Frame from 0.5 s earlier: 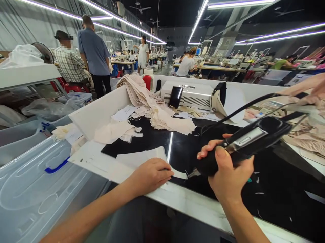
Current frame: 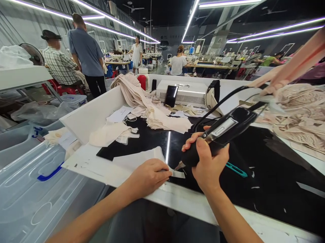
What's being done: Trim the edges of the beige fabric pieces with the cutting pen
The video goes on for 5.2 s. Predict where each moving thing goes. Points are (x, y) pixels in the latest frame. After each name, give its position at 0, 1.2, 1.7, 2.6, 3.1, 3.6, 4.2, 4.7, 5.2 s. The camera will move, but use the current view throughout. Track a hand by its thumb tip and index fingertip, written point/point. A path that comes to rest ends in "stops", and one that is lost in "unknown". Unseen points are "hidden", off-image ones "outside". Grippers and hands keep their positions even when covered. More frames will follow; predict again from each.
black electric cutting pen: (221, 135) (225, 136) (220, 140) (234, 136) (222, 127) (224, 128) (215, 126) (233, 128) (224, 130)
beige fabric piece: (142, 161) (142, 159) (142, 159) (155, 158) (151, 161) (151, 161) (151, 161) (150, 162) (143, 172)
left hand: (169, 176)/(172, 176) (167, 176)/(170, 177) (168, 176)/(170, 177) (156, 167)/(161, 168) (148, 172)/(152, 172) (148, 171)/(151, 172) (147, 171)/(152, 172) (147, 171)/(150, 176) (151, 147)/(162, 148)
right hand: (194, 135)/(204, 131) (198, 136)/(210, 132) (192, 141)/(203, 136) (205, 136)/(216, 132) (196, 127)/(204, 130) (200, 126)/(208, 129) (194, 126)/(201, 130) (207, 124)/(218, 128) (199, 130)/(207, 133)

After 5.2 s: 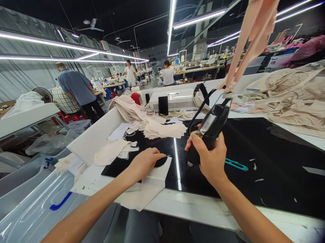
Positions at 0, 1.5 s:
left hand: (154, 157)/(165, 157) (165, 179)/(176, 163)
right hand: (188, 133)/(197, 135) (183, 137)/(191, 139)

